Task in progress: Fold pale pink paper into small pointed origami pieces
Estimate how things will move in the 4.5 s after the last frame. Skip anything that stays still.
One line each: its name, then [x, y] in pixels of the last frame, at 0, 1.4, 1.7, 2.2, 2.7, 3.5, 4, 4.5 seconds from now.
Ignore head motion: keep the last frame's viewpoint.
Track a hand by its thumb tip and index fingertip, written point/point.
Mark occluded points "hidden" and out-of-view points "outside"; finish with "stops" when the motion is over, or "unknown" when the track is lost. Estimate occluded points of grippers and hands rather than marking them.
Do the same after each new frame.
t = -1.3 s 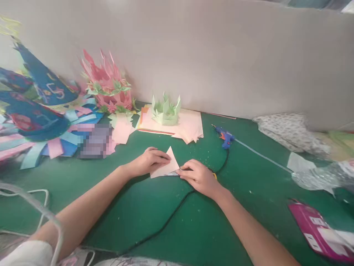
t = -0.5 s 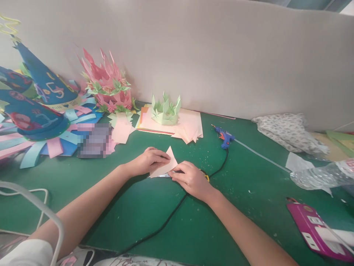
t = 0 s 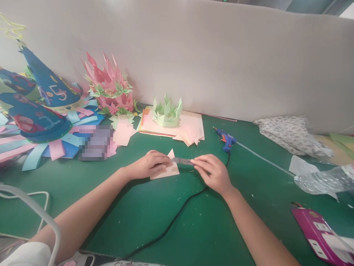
pale pink origami paper: [168, 168] [165, 153] [163, 156] [162, 155] [162, 155] [162, 157] [164, 165] [162, 159]
yellow utility knife: [196, 163] [210, 160] stops
pale pink paper offcut strip: hidden [154, 150] [155, 141] [124, 129] [124, 131] hidden hidden hidden
left hand: [167, 169]/[175, 164] [155, 148]/[157, 150] [151, 144]/[153, 144] [127, 135]/[131, 132] [145, 140]/[146, 134] [161, 153]/[167, 153] [160, 157]/[163, 149] [162, 158]/[163, 148]
right hand: [198, 166]/[191, 162] [177, 163]/[170, 147] [176, 157]/[174, 151] [176, 158]/[173, 154] [175, 157]/[172, 153] [175, 159]/[170, 150] [178, 162]/[174, 166] [176, 159]/[168, 156]

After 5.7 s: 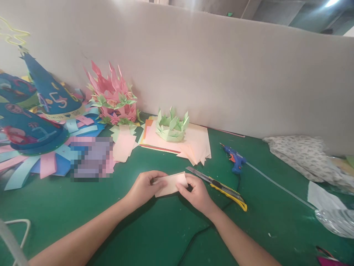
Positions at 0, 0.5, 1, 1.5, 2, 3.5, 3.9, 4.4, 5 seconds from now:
pale pink origami paper: [170, 184] [171, 185] [173, 187] [173, 187] [173, 188] [165, 184] [163, 183] stops
left hand: [167, 181]/[169, 180] [168, 180]/[166, 184] [170, 183]/[168, 186] [168, 184]/[168, 184] [168, 184]/[166, 176] [165, 183]/[168, 186] [160, 179]/[162, 183] [157, 178]/[158, 179] [158, 178]/[160, 182]
right hand: [178, 183]/[180, 191] [179, 181]/[182, 189] [176, 184]/[175, 181] [175, 183]/[176, 185] [176, 183]/[177, 186] [170, 196]/[161, 190] stops

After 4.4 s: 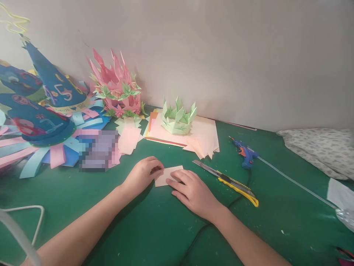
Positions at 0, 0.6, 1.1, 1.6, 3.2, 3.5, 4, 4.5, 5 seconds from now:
left hand: [162, 170]/[164, 172] [163, 171]/[166, 175] [168, 179]/[165, 176] [167, 182]/[165, 174] [152, 178]/[150, 190] [171, 184]/[169, 169] [170, 184]/[170, 174] [163, 182]/[168, 184] [164, 178]/[164, 182]
right hand: [174, 191]/[166, 182] [174, 190]/[166, 182] [174, 191]/[166, 181] [174, 191]/[167, 183] [183, 185]/[178, 187] [183, 186]/[177, 186] [184, 177]/[180, 165] [185, 183]/[180, 184] [182, 181]/[179, 181]

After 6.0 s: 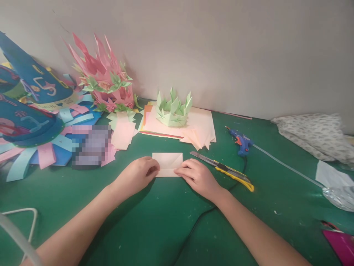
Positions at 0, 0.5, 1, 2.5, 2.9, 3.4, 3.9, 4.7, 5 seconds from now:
pale pink origami paper: [167, 165] [168, 165] [167, 165] [168, 164] [167, 165] [168, 166] [167, 166] [171, 172] [171, 171]
left hand: [156, 170]/[158, 175] [156, 169]/[157, 174] [155, 168]/[155, 175] [166, 190]/[172, 176] [165, 189]/[170, 183] [163, 184]/[168, 181] [156, 174]/[149, 182] [166, 178]/[167, 181] [163, 175]/[166, 175]
right hand: [181, 172]/[174, 173] [181, 173]/[174, 173] [180, 173]/[174, 173] [182, 174]/[174, 173] [179, 178]/[172, 177] [185, 174]/[181, 179] [186, 172]/[182, 180] [177, 171]/[172, 157] [178, 171]/[171, 156]

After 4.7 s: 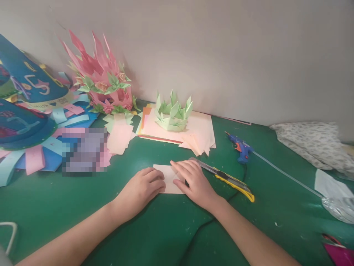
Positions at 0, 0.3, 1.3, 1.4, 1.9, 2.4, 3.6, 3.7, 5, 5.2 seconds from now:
pale pink origami paper: [169, 180] [169, 179] [169, 183] [168, 183] [169, 184] [168, 184] [168, 185] [168, 184] [163, 184] [163, 184]
left hand: [163, 187]/[164, 190] [161, 183]/[163, 183] [161, 185]/[165, 183] [161, 185]/[165, 184] [163, 185]/[166, 185] [163, 187]/[165, 191] [161, 187]/[164, 189] [160, 187]/[164, 189] [158, 187]/[155, 185] [158, 186]/[158, 176]
right hand: [175, 179]/[170, 164] [176, 179]/[169, 163] [176, 182]/[173, 185] [177, 182]/[172, 185] [178, 183]/[171, 184] [179, 186]/[171, 184] [174, 185]/[168, 180] [175, 183]/[171, 181] [173, 182]/[166, 175] [173, 183]/[166, 174]

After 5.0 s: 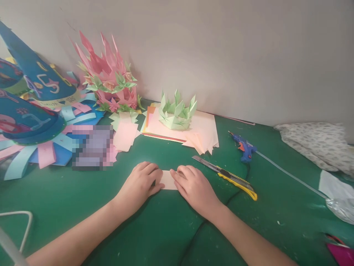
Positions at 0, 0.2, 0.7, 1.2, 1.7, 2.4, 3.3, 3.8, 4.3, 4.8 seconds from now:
left hand: [163, 183]/[160, 181] [162, 182]/[162, 172] [163, 179]/[165, 182] [161, 167]/[155, 163] [164, 171]/[170, 172] [159, 166]/[163, 164] [166, 168]/[167, 162] [168, 171]/[165, 175] [173, 178]/[171, 180] [157, 162]/[154, 167]
right hand: [177, 179]/[170, 172] [177, 179]/[170, 171] [179, 178]/[172, 171] [177, 179]/[176, 166] [177, 180]/[172, 172] [181, 174]/[183, 181] [178, 181]/[178, 181] [175, 185]/[175, 182] [172, 183]/[176, 195] [176, 185]/[180, 198]

